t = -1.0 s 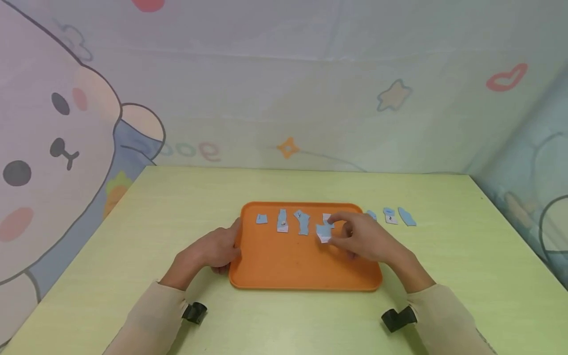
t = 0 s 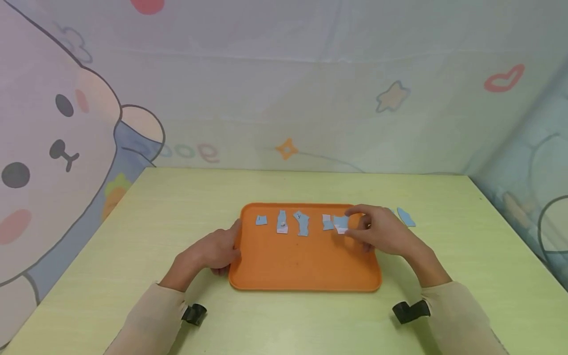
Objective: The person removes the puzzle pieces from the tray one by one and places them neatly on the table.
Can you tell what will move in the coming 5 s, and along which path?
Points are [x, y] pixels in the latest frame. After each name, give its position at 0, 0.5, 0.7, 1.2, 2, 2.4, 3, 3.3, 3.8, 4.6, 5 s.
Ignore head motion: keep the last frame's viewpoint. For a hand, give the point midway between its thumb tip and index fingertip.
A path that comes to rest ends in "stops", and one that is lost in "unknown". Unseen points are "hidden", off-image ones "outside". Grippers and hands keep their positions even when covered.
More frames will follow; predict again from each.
wide blue puzzle piece with white edge: [341, 225] [355, 220] [361, 221] [376, 221] [401, 222] [406, 223] [418, 224] [423, 222] stops
right hand: [339, 222] [352, 220] [358, 221] [373, 221] [395, 221] [400, 222] [411, 222] [415, 220] [417, 218] stops

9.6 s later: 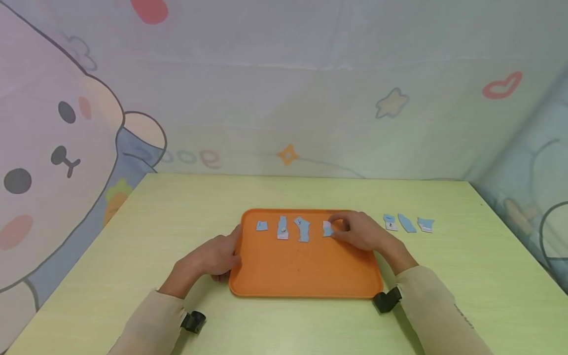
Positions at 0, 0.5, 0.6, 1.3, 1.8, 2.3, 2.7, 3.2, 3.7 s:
small blue puzzle piece with white top: [328, 229] [328, 229] [328, 229] [332, 227] [342, 225] [360, 222] [373, 227] [379, 240] hidden
right hand: [326, 225] [327, 226] [327, 225] [330, 223] [339, 222] [356, 222] [369, 225] [375, 236] unknown

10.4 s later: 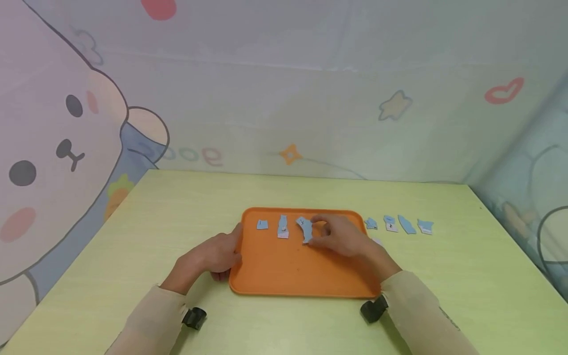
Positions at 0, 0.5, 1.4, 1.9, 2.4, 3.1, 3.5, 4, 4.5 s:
long bent blue puzzle piece: [306, 230] [308, 232] [322, 236] [331, 235] [345, 233] [367, 233] [380, 239] [388, 241] [394, 243]
right hand: [305, 229] [308, 232] [323, 237] [331, 238] [343, 235] [365, 235] [378, 239] [386, 240] [390, 242]

